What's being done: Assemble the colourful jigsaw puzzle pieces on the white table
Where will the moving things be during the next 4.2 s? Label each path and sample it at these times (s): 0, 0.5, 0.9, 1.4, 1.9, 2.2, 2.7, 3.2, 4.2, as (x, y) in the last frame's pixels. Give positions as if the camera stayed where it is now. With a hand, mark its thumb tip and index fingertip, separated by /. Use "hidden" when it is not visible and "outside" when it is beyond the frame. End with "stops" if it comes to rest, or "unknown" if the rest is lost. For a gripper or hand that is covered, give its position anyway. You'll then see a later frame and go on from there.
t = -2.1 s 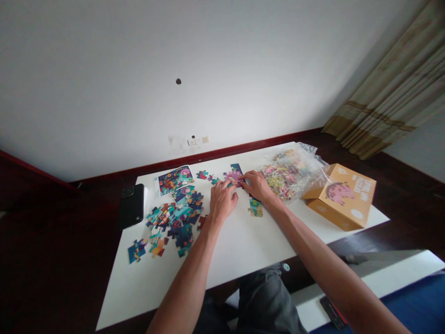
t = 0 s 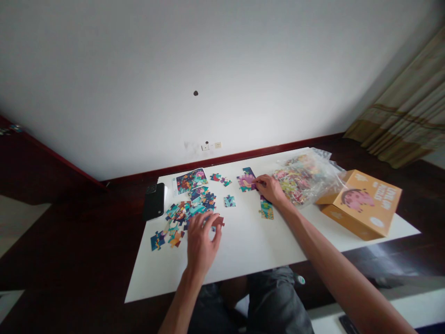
turquoise puzzle piece: hidden hidden hidden hidden hidden hidden (199, 229) (209, 224) (209, 224)
left hand: (217, 224)/(220, 213) (188, 219)/(184, 206) (180, 222)/(179, 215) (171, 241)/(167, 233) (198, 222)/(194, 207) (213, 237)/(211, 216) (202, 228)/(203, 214) (212, 222)/(214, 214) (193, 196)/(190, 191)

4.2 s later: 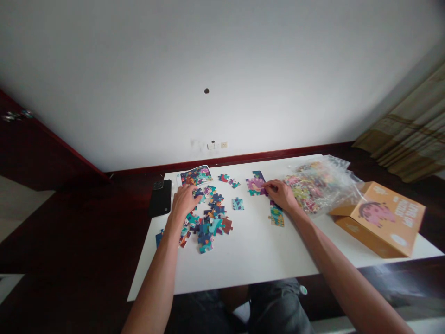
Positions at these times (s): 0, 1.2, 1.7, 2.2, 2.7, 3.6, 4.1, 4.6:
turquoise puzzle piece: (216, 225) (216, 225) (216, 225) (216, 225) (216, 225) (216, 225) (216, 225) (211, 215)
dark teal and orange puzzle piece: hidden (217, 197) (217, 197) (217, 197) (218, 194) (220, 188) stops
left hand: (200, 195)/(197, 190) (208, 193)/(211, 191) (220, 203)/(219, 193) (214, 194)/(216, 192) (213, 195)/(218, 190) (211, 195)/(214, 184) (204, 187)/(206, 181) (203, 187)/(206, 184)
right hand: (268, 188)/(263, 187) (260, 189)/(260, 185) (247, 195)/(242, 193) (229, 193)/(225, 192) (222, 201)/(219, 193) (228, 195)/(226, 192) (222, 205)/(216, 202) (217, 222)/(213, 204)

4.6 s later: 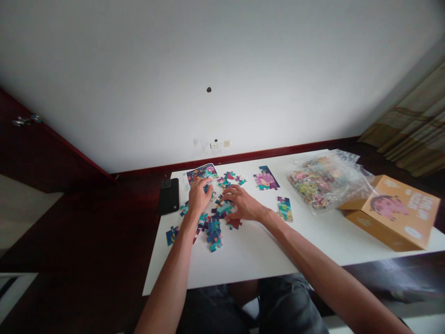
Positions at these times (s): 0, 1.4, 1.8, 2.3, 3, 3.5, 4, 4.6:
green and yellow puzzle section: (285, 210) (285, 210) (285, 210) (285, 210) (285, 210) (285, 210) (287, 210) (287, 201)
turquoise puzzle piece: (225, 210) (230, 193) (229, 195) (248, 201) (278, 194) stops
left hand: (211, 185)/(214, 181) (226, 192)/(228, 184) (228, 194)/(229, 187) (238, 200)/(236, 198) (264, 199)/(266, 192) (267, 201)/(271, 194) (268, 201)/(274, 193) (270, 200)/(272, 190)
right hand: (226, 219)/(221, 201) (232, 191)/(228, 183) (251, 185)/(247, 182) (286, 192)/(283, 193) (283, 195)/(280, 197) (284, 195)/(280, 197) (284, 204)/(284, 195) (285, 199)/(284, 189)

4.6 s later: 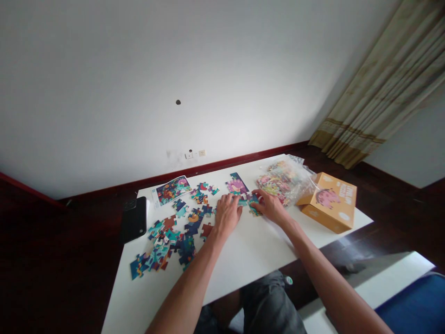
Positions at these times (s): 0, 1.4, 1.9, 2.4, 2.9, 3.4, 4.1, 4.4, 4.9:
right hand: (253, 203)/(252, 194) (252, 202)/(251, 193) (251, 202)/(250, 192) (249, 200)/(246, 194) (249, 200)/(243, 195) (250, 200)/(243, 194) (253, 203)/(248, 202) stops

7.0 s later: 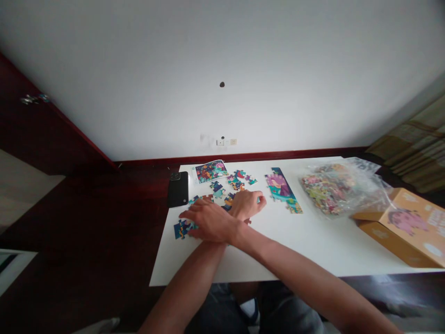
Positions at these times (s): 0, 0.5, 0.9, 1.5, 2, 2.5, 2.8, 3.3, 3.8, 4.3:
blue corner puzzle piece: (181, 229) (175, 234) (223, 176) (257, 171) (260, 167) (270, 169) stops
left hand: (259, 197)/(256, 199) (260, 193)/(259, 196) (254, 193)/(252, 195) (249, 180)/(247, 182) (248, 180)/(245, 183) (247, 182)/(246, 185) (247, 183)/(246, 186) (246, 182)/(245, 186) (252, 188)/(251, 191) (245, 181)/(244, 185)
right hand: (191, 229)/(186, 218) (176, 240)/(165, 230) (228, 177)/(228, 174) (262, 172)/(263, 169) (265, 168)/(264, 164) (275, 167)/(271, 163) (274, 168)/(270, 164) (279, 168)/(273, 166) (275, 173)/(269, 172) (270, 176)/(271, 176)

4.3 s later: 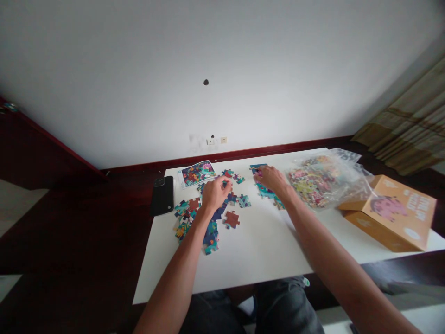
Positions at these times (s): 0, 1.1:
left hand: (230, 182)/(230, 185) (268, 209)/(259, 217)
right hand: (257, 174)/(259, 174) (252, 169)/(250, 170)

